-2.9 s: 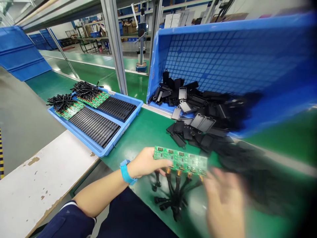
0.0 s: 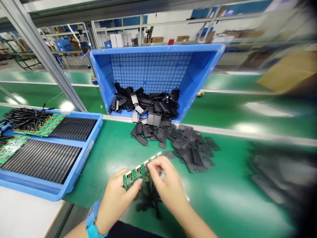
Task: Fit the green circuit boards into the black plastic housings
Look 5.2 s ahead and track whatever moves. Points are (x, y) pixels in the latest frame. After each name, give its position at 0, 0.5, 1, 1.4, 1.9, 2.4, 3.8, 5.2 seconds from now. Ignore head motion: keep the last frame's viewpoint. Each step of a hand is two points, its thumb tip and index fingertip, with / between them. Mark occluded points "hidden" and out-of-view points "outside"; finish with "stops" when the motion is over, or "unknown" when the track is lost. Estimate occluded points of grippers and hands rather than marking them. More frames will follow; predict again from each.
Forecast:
green circuit board with cables: (157, 158) (159, 158) (160, 158) (161, 158) (161, 159) (162, 163) (165, 167) (154, 159)
green circuit board with cables: (148, 165) (149, 160) (150, 164) (151, 167) (154, 167) (155, 165) (155, 169) (132, 153)
green circuit board with cables: (142, 171) (146, 165) (148, 173) (145, 171) (147, 173) (147, 167) (146, 171) hidden
green circuit board with cables: (135, 176) (146, 174) (144, 178) (138, 174) (140, 178) (138, 169) (138, 172) hidden
green circuit board with cables: (128, 180) (140, 174) (136, 181) (130, 179) (131, 184) (129, 171) (128, 174) hidden
right hand: (152, 164)/(152, 171) (146, 168)/(146, 167) (158, 172)/(155, 177) (162, 160)/(162, 166) (162, 164)/(160, 164) (181, 180)/(183, 190) (181, 184)/(182, 192) (133, 157)/(135, 157)

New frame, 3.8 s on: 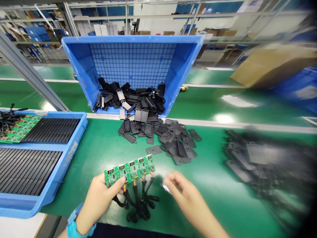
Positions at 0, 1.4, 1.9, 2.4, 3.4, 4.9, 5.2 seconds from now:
green circuit board with cables: (150, 163) (141, 156) (143, 154) (143, 154) (146, 153) (130, 166) (132, 169)
green circuit board with cables: (141, 167) (119, 152) (124, 152) stops
green circuit board with cables: (131, 170) hidden hidden (115, 156) stops
green circuit board with cables: (121, 173) hidden hidden (98, 160) hidden (95, 163) (95, 163)
green circuit board with cables: (110, 177) hidden hidden hidden (88, 161) stops
black plastic housing: hidden hidden hidden hidden (118, 138) (129, 166) (132, 168)
right hand: (165, 178)/(166, 186) (119, 156)/(121, 157) unknown

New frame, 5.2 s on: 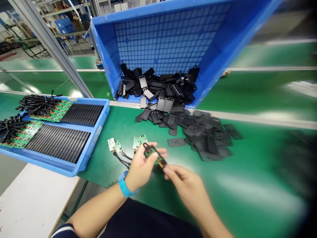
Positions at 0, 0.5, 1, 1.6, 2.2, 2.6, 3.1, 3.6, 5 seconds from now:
green circuit board with cables: (156, 157) (140, 145) (151, 147) hidden hidden hidden hidden hidden hidden
green circuit board with cables: (143, 139) (143, 139) (143, 139) (143, 139) (143, 139) (143, 139) (151, 140) (145, 148) (148, 150)
black plastic housing: (155, 157) (140, 145) (152, 148) (156, 155) (193, 165) hidden hidden hidden hidden
black plastic housing: hidden hidden hidden hidden (139, 118) (133, 123) (125, 130) (141, 148) (145, 149)
flat black plastic cover: (176, 142) (176, 142) (158, 153) (156, 155) (193, 164) hidden hidden hidden hidden
left hand: (157, 152)/(156, 145) (142, 146)/(143, 145) (150, 150)/(153, 146) (160, 161)/(159, 148) (201, 175)/(198, 158) (154, 117)/(150, 117) (128, 129)/(131, 127) (136, 143)/(146, 141) (148, 151)/(146, 136)
right hand: (165, 167)/(165, 176) (164, 155)/(160, 151) (166, 148)/(163, 151) (161, 154)/(157, 150) (197, 169)/(187, 159) unknown

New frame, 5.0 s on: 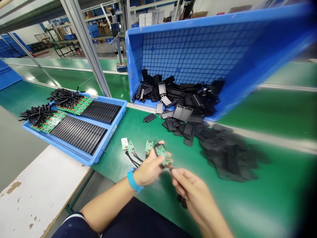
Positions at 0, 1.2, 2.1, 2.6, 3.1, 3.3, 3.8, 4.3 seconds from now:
green circuit board with cables: (163, 155) (159, 154) (167, 159) (165, 153) (163, 154) (141, 138) (133, 141) (144, 151)
black plastic housing: (161, 153) (159, 154) (167, 159) (165, 153) (163, 153) (142, 138) (134, 141) (144, 151)
left hand: (165, 156)/(163, 142) (161, 150)/(161, 144) (169, 157)/(167, 150) (167, 150)/(166, 143) (164, 151)/(163, 144) (146, 139)/(144, 133) (136, 138)/(136, 134) (146, 149)/(146, 150)
right hand: (172, 169)/(173, 179) (166, 168)/(163, 170) (174, 170)/(171, 174) (171, 166)/(169, 171) (166, 162)/(164, 170) (175, 134)/(176, 129) (162, 122)/(162, 121) (175, 158)/(174, 150)

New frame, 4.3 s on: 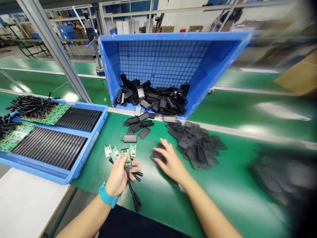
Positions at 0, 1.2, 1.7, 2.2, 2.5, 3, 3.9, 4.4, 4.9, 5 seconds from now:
green circuit board with cables: (133, 150) (133, 150) (133, 150) (133, 150) (128, 150) (137, 161) stops
black plastic housing: (126, 157) (148, 160) (156, 168) hidden hidden hidden hidden hidden hidden hidden
black plastic housing: (130, 139) (130, 139) (130, 139) (129, 140) (109, 139) (134, 162) stops
flat black plastic cover: (158, 157) (148, 161) (157, 168) hidden hidden hidden hidden hidden hidden hidden
left hand: (128, 154)/(128, 155) (151, 167)/(150, 160) (159, 176)/(156, 160) (129, 144)/(128, 134) (106, 141)/(106, 141) (121, 147)/(133, 152) (140, 157)/(135, 152) (138, 156)/(134, 152) stops
right hand: (156, 158)/(155, 150) (151, 163)/(154, 168) (159, 168)/(155, 165) (164, 165)/(164, 168) (128, 159)/(131, 166) (145, 171)/(149, 179) (145, 171)/(148, 181) (144, 171)/(147, 181) (143, 170)/(145, 178) (143, 171)/(144, 178)

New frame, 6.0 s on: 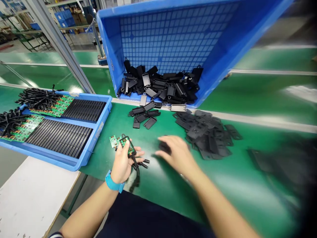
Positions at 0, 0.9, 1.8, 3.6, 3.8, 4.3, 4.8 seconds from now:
green circuit board with cables: (119, 141) (119, 141) (119, 141) hidden (120, 146) (140, 144) (142, 148)
black plastic housing: (127, 145) (155, 154) (159, 155) hidden hidden hidden hidden
black plastic housing: (136, 123) (136, 123) (136, 123) (138, 124) (130, 120) (123, 146) (140, 147)
flat black plastic cover: (164, 147) (156, 155) (159, 154) hidden hidden hidden hidden
left hand: (132, 142)/(133, 142) (158, 161)/(160, 152) (159, 164)/(160, 148) (138, 124)/(136, 122) (130, 117)/(130, 120) (118, 141)/(123, 137) (132, 140)/(142, 138)
right hand: (156, 153)/(157, 145) (160, 151)/(165, 153) (160, 161)/(162, 151) (164, 153)/(163, 149) (126, 156)/(126, 156) (149, 158)/(152, 159) (153, 163)/(155, 164)

